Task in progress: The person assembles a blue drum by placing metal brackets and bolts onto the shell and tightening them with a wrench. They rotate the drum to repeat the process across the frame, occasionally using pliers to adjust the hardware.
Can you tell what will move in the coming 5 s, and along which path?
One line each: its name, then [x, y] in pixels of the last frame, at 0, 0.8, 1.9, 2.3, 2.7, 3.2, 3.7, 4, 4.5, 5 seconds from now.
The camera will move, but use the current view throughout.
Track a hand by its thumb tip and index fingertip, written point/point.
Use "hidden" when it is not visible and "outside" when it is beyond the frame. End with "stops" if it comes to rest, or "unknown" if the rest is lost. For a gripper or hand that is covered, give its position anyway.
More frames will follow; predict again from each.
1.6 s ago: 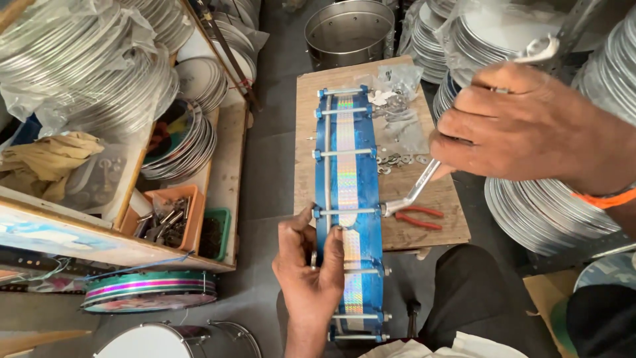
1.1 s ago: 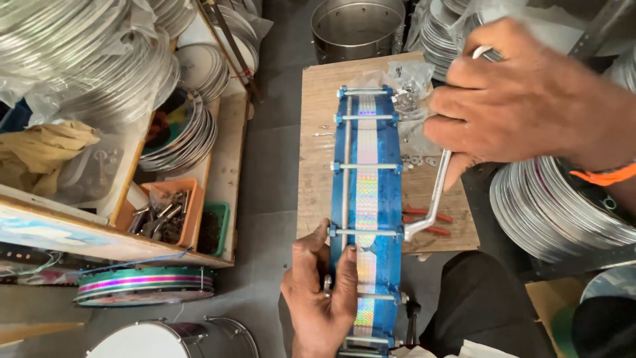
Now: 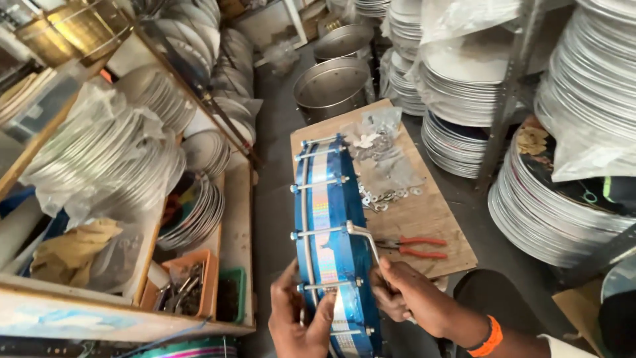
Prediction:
blue drum with holographic stripe: [332, 242] [330, 246] [325, 249] [324, 249] [320, 251] [316, 245] [315, 244] [312, 243] [319, 243] [322, 249]
long silver offset ring wrench: [378, 264] [421, 226] [380, 202] [392, 256] [427, 256] [401, 196] [371, 187] [376, 182] [386, 269] [405, 260]
small metal spanner: [302, 315] [288, 289] [298, 299] [297, 300] [290, 296] [288, 285] [291, 282] [290, 283] [295, 286] [294, 289]
left hand: [328, 286]/[299, 262] [308, 260]/[298, 259] [312, 271]/[299, 266] [310, 269]/[298, 266] [307, 266]/[295, 265] [305, 258]/[289, 253] [302, 257]/[287, 251] [299, 257]/[285, 250] [304, 259]/[289, 251] [308, 262]/[293, 258]
right hand: [390, 252]/[395, 295] [425, 236]/[426, 223] [386, 193]/[394, 192] [386, 257]/[377, 256] [428, 262]/[427, 270] [401, 205]/[387, 189] [372, 203]/[359, 180] [386, 192]/[373, 167] [391, 264]/[387, 297] [401, 263]/[409, 259]

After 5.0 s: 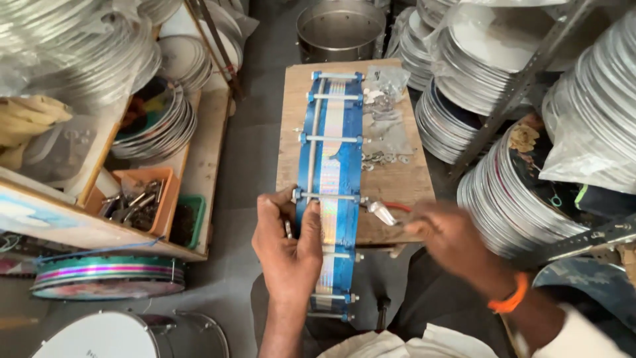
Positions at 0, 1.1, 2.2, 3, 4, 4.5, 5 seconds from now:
blue drum with holographic stripe: [330, 192] [325, 177] [319, 207] [336, 211] [327, 193] [327, 199] [328, 192]
long silver offset ring wrench: [409, 225] [403, 124] [375, 242] [425, 180] [421, 130] [398, 133] [359, 241]
small metal spanner: [288, 229] [289, 221] [278, 248] [291, 222] [290, 237] [289, 232] [283, 235]
left hand: [311, 203]/[294, 194] [307, 195]/[293, 186] [300, 229]/[284, 214] [315, 199]/[294, 182] [307, 211]/[288, 189] [305, 208]/[290, 188] [305, 205]/[282, 190]
right hand: [406, 226]/[412, 224] [400, 145]/[406, 102] [386, 233]/[380, 274] [424, 192]/[418, 201] [412, 125]/[412, 108] [388, 156]/[398, 113] [371, 238]/[369, 279]

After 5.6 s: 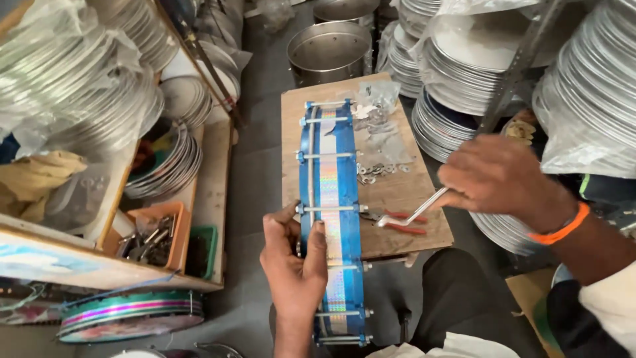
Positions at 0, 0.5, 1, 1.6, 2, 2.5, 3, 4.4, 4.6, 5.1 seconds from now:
blue drum with holographic stripe: [332, 217] [326, 213] [324, 214] [318, 216] [330, 222] [316, 227] [319, 214] [321, 212] [315, 208] [319, 215]
long silver offset ring wrench: [437, 195] [401, 140] [383, 133] [371, 221] [376, 226] [357, 209] [407, 190] [372, 192] [369, 226] [369, 213]
small metal spanner: [299, 249] [296, 252] [292, 253] [287, 246] [296, 230] [288, 275] hidden hidden hidden hidden
left hand: [316, 224]/[298, 208] [314, 226]/[294, 209] [312, 227]/[293, 209] [304, 221]/[286, 209] [313, 216]/[295, 202] [306, 247]/[286, 233] [305, 211]/[282, 189] [307, 216]/[287, 195] [304, 211]/[282, 192] [325, 255]/[322, 247]
right hand: [431, 205]/[455, 180] [392, 154]/[417, 114] [370, 161]/[387, 109] [374, 224]/[369, 244] [383, 229]/[383, 263] [362, 206]/[361, 241] [414, 189]/[413, 184] [365, 195]/[363, 187] [377, 230]/[367, 262] [376, 214]/[378, 250]

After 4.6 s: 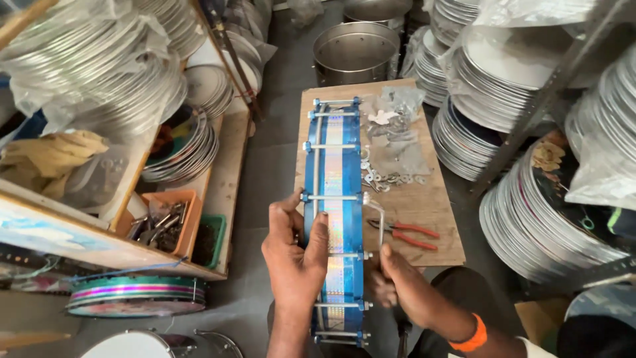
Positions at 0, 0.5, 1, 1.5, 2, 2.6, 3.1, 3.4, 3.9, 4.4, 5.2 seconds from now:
blue drum with holographic stripe: [335, 214] [335, 222] [343, 216] [343, 217] [337, 218] [339, 222] [336, 220] [337, 218] [340, 209] [340, 215] [345, 236]
long silver offset ring wrench: [382, 239] [384, 226] [395, 223] [395, 220] [387, 222] [388, 224] [385, 223] [388, 221] [390, 211] [391, 224] [402, 282]
small metal spanner: hidden hidden hidden hidden hidden hidden hidden hidden hidden [275, 217] [311, 234]
left hand: [324, 215]/[304, 195] [342, 261]/[339, 252] [332, 269]/[332, 264] [328, 274]/[330, 270] [331, 270]/[332, 270] [322, 272]/[326, 274] [300, 303]/[306, 309] [291, 322]/[296, 329] [273, 335]/[280, 343] [296, 217]/[274, 192] [331, 238]/[311, 216]
right hand: [390, 243]/[376, 275] [392, 228]/[390, 263] [402, 223]/[400, 259] [403, 223]/[402, 259] [395, 226]/[393, 262] [397, 228]/[397, 258] [396, 227]/[394, 258] [398, 227]/[396, 261] [398, 212]/[396, 250] [398, 225]/[397, 261] [410, 285]/[404, 332]

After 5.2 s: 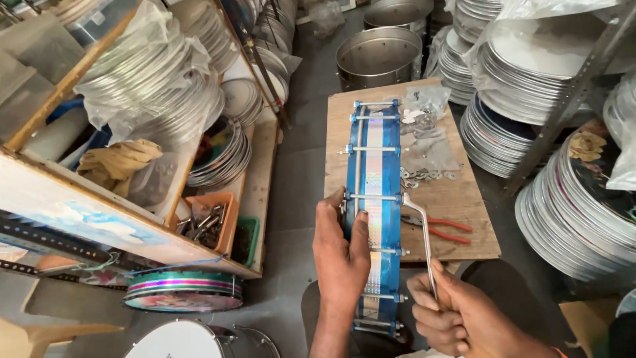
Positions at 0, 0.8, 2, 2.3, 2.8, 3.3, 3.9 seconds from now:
blue drum with holographic stripe: [374, 214] [376, 214] [362, 211] [364, 205] [378, 205] [378, 200] [380, 197]
long silver offset ring wrench: [429, 259] [426, 249] [443, 251] [448, 248] [429, 262] [437, 250] [457, 190]
small metal spanner: [343, 210] [344, 202] [321, 186] [323, 179] [336, 175] [337, 168] [342, 165]
left hand: [361, 213]/[342, 193] [366, 205]/[348, 184] [343, 183]/[327, 166] [344, 177]/[327, 160] [357, 175]/[340, 156] [359, 168]/[345, 149] [365, 166]/[352, 143]
right hand: [437, 261]/[432, 304] [435, 253]/[428, 292] [448, 264]/[440, 260] [451, 253]/[444, 257] [430, 272]/[428, 281] [444, 263]/[435, 258] [488, 183]/[469, 178]

